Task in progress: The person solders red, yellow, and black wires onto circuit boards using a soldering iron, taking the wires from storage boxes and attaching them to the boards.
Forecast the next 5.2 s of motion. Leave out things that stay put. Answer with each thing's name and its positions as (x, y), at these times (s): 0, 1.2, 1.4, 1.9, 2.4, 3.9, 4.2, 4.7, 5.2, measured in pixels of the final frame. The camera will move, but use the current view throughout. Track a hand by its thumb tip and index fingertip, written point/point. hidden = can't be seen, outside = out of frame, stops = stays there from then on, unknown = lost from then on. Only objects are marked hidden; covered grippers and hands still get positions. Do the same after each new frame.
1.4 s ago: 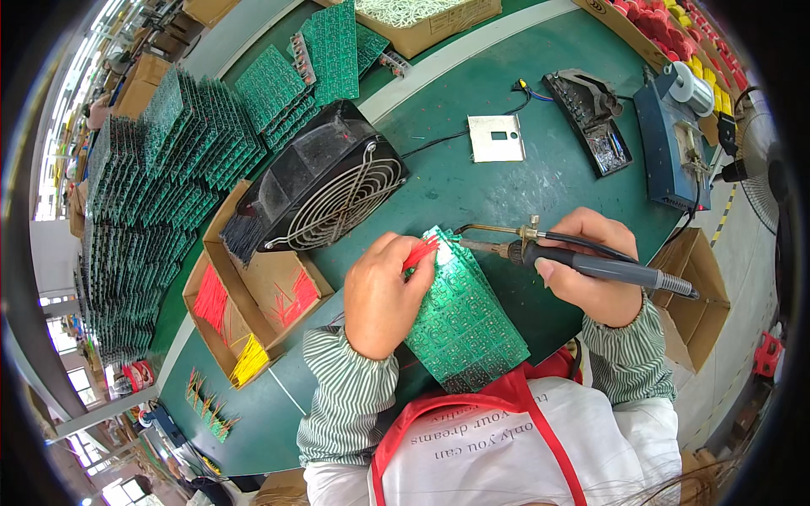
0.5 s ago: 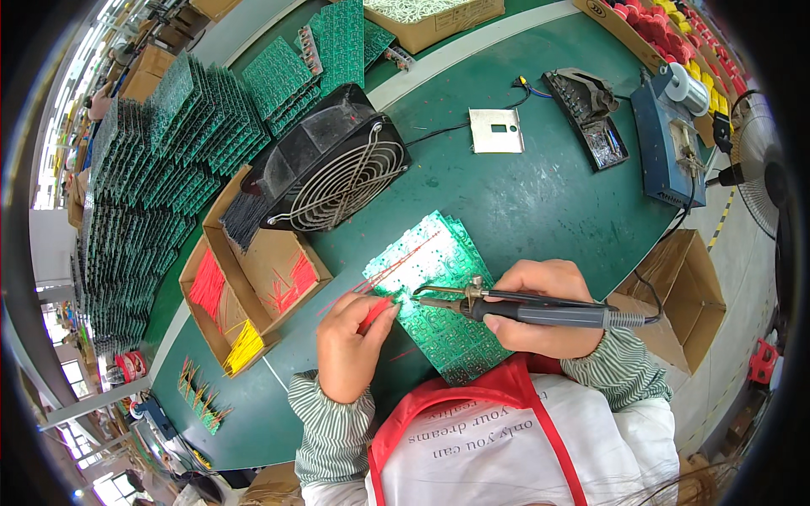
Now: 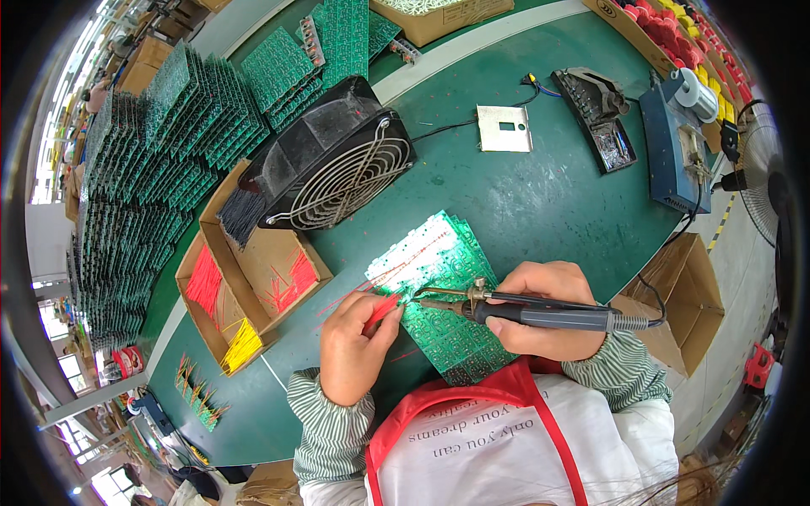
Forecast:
grey soldering iron: (538, 315) (563, 307) (558, 305) (561, 305) (580, 300) (598, 289) (598, 286) (599, 284) (580, 327)
bunch of red wires: (382, 310) (398, 302) (401, 298) (401, 299) (401, 293) (405, 283) (444, 265) (446, 265) (371, 332)
left hand: (396, 313)/(387, 305) (407, 304)/(399, 295) (414, 299)/(402, 293) (412, 302)/(401, 295) (402, 298)/(397, 288) (406, 287)/(405, 271) (450, 272)/(440, 264) (454, 270)/(444, 264) (376, 331)/(372, 324)
right hand: (496, 323)/(503, 306) (522, 315)/(532, 297) (519, 310)/(529, 293) (524, 311)/(532, 291) (543, 304)/(552, 287) (562, 294)/(570, 277) (564, 290)/(572, 271) (565, 288)/(573, 269) (547, 335)/(557, 318)

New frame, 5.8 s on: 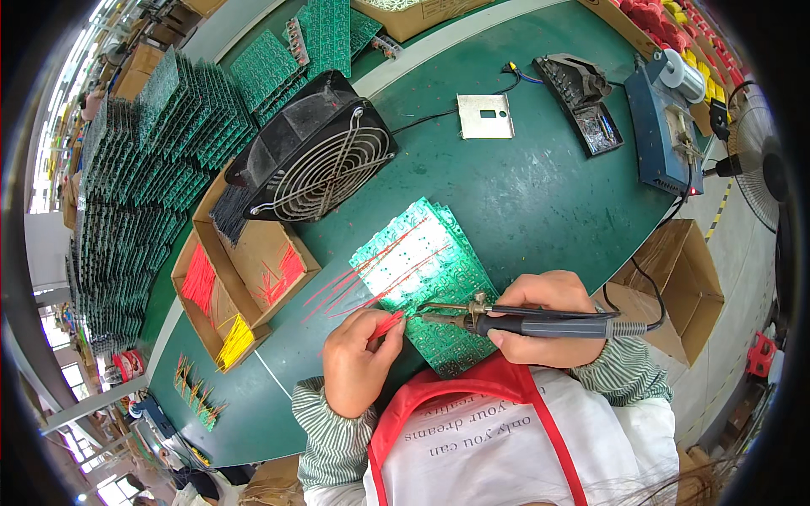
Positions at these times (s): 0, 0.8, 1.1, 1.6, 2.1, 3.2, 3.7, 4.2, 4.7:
grey soldering iron: (533, 326) (558, 322) (564, 316) (561, 282) (518, 301) (571, 322) (560, 318) (570, 316) (583, 316)
bunch of red wires: (386, 325) (356, 320) (391, 310) (372, 329) (382, 313) (403, 309) (408, 305) (408, 305) (389, 306)
left hand: (401, 325)/(390, 323) (353, 318)/(347, 309) (402, 318)/(397, 309) (389, 321)/(383, 317) (394, 310)/(389, 305) (416, 309)/(407, 306) (420, 308)/(411, 304) (420, 308)/(412, 306) (401, 307)/(393, 303)
right hand: (498, 334)/(506, 318) (521, 330)/(530, 311) (528, 324)/(539, 305) (526, 293)/(535, 266) (484, 322)/(495, 276) (535, 328)/(547, 307) (526, 324)/(537, 305) (535, 324)/(545, 303) (547, 321)/(558, 302)

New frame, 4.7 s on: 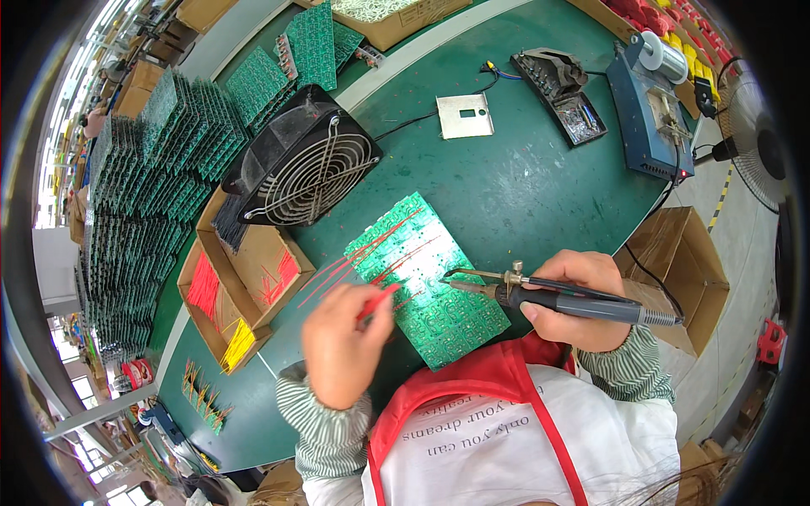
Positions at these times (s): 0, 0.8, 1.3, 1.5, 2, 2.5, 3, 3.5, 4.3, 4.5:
grey soldering iron: (564, 302) (566, 294) (583, 293) (590, 289) (587, 282) (596, 289) (561, 337) (541, 342) (557, 338) (565, 335)
bunch of red wires: (376, 301) (416, 286) (325, 272) (426, 277) (435, 272) (435, 275) (379, 342) (396, 337) (310, 323) (396, 330)
left hand: (387, 302)/(379, 298) (428, 288)/(416, 285) (336, 270)/(328, 266) (428, 279)/(422, 274) (446, 272)/(434, 269) (443, 277)/(434, 271) (383, 341)/(377, 336) (410, 337)/(402, 334) (315, 326)/(307, 323) (407, 331)/(400, 326)
right hand: (527, 309)/(538, 290) (530, 299)/(540, 283) (545, 298)/(556, 281) (552, 293)/(563, 276) (549, 287)/(560, 272) (560, 293)/(570, 275) (527, 345)/(537, 329) (506, 351)/(515, 334) (523, 349)/(531, 330) (529, 344)/(538, 324)

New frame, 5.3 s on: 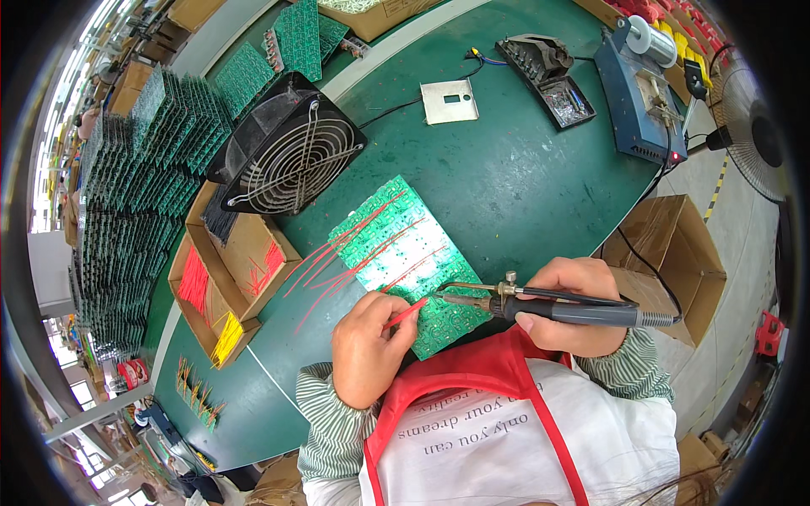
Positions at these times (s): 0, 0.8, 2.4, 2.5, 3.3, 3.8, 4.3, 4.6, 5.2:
grey soldering iron: (559, 310) (578, 304) (593, 292) (593, 292) (598, 291) (609, 297) (593, 316) (581, 331) (550, 349)
bunch of red wires: (402, 315) (422, 297) (446, 278) (446, 278) (446, 277) (364, 297) (249, 384) (297, 340) (402, 348)
left hand: (412, 316)/(403, 314) (433, 298)/(422, 297) (454, 284)/(445, 280) (454, 284)/(445, 280) (454, 283)/(445, 281) (362, 302)/(359, 296) (287, 357)/(288, 358) (300, 349)/(296, 344) (415, 348)/(407, 345)
right hand: (523, 319)/(533, 299) (543, 311)/(554, 293) (558, 297)/(568, 281) (559, 297)/(569, 281) (564, 296)/(572, 279) (573, 300)/(583, 282) (559, 321)/(568, 303) (545, 339)/(556, 320) (517, 360)/(525, 342)

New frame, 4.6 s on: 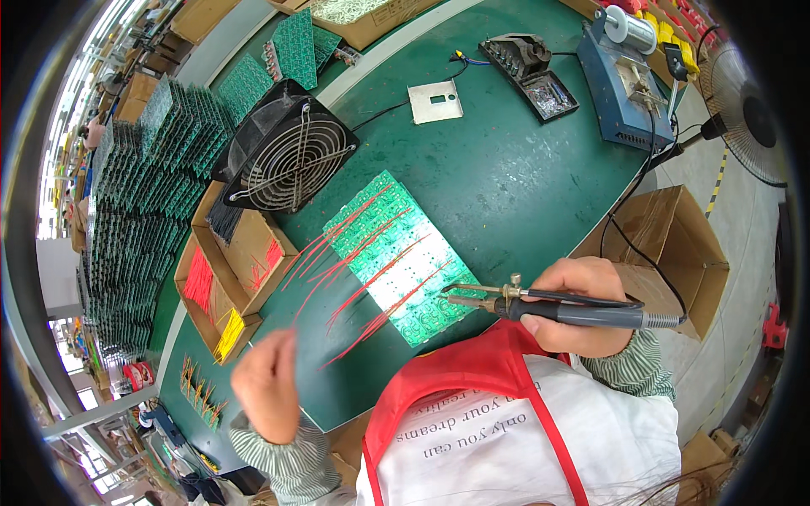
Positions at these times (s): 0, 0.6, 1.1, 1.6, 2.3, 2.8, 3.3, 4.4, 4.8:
grey soldering iron: (564, 311) (535, 332) (531, 330) (551, 324) (549, 319) (563, 316) (576, 309) (600, 301) (592, 298)
bunch of red wires: (291, 333) (392, 340) (394, 338) (386, 331) (412, 328) (422, 320) (432, 312) (457, 295) (459, 293)
left hand: (293, 341)/(289, 337) (404, 339)/(397, 336) (405, 339)/(398, 336) (385, 334)/(381, 327) (423, 325)/(414, 325) (389, 320)/(384, 316) (438, 313)/(433, 310) (454, 300)/(448, 297) (458, 298)/(451, 297)
right hand: (528, 320)/(538, 301) (501, 344)/(509, 325) (498, 342)/(505, 324) (518, 335)/(527, 318) (520, 329)/(527, 315) (529, 325)/(539, 308) (542, 318)/(550, 298) (564, 304)/(575, 289) (560, 305)/(568, 287)

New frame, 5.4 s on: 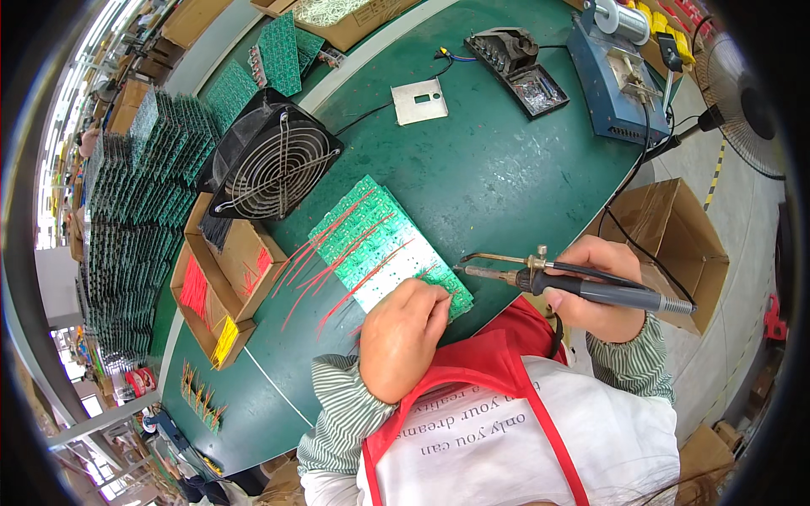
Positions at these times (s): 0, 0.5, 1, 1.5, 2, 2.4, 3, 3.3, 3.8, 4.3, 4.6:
grey soldering iron: (586, 288) (563, 269) (544, 251) (535, 242) (538, 242) (513, 243) (451, 233) (438, 222) (433, 218) (460, 209) (460, 206)
bunch of yellow wires: hidden hidden (238, 328) (224, 316) (191, 343) (208, 298) (313, 249) (314, 250) (314, 251) (241, 247) (326, 238)
left hand: (444, 304)/(439, 302) (234, 341)/(229, 334) (237, 330)/(233, 324) (224, 320)/(222, 319) (213, 321)/(213, 320) (211, 307)/(211, 304) (326, 252)/(319, 248) (327, 253)/(320, 249) (328, 255)/(321, 250) (263, 244)/(256, 242) (337, 240)/(329, 236)
right hand: (551, 294)/(560, 276) (530, 280)/(537, 258) (503, 259)/(513, 241) (494, 254)/(505, 233) (498, 255)/(507, 232) (470, 257)/(478, 234) (412, 247)/(420, 227) (398, 239)/(406, 220) (395, 236)/(406, 218) (419, 225)/(429, 208) (420, 223)/(430, 206)

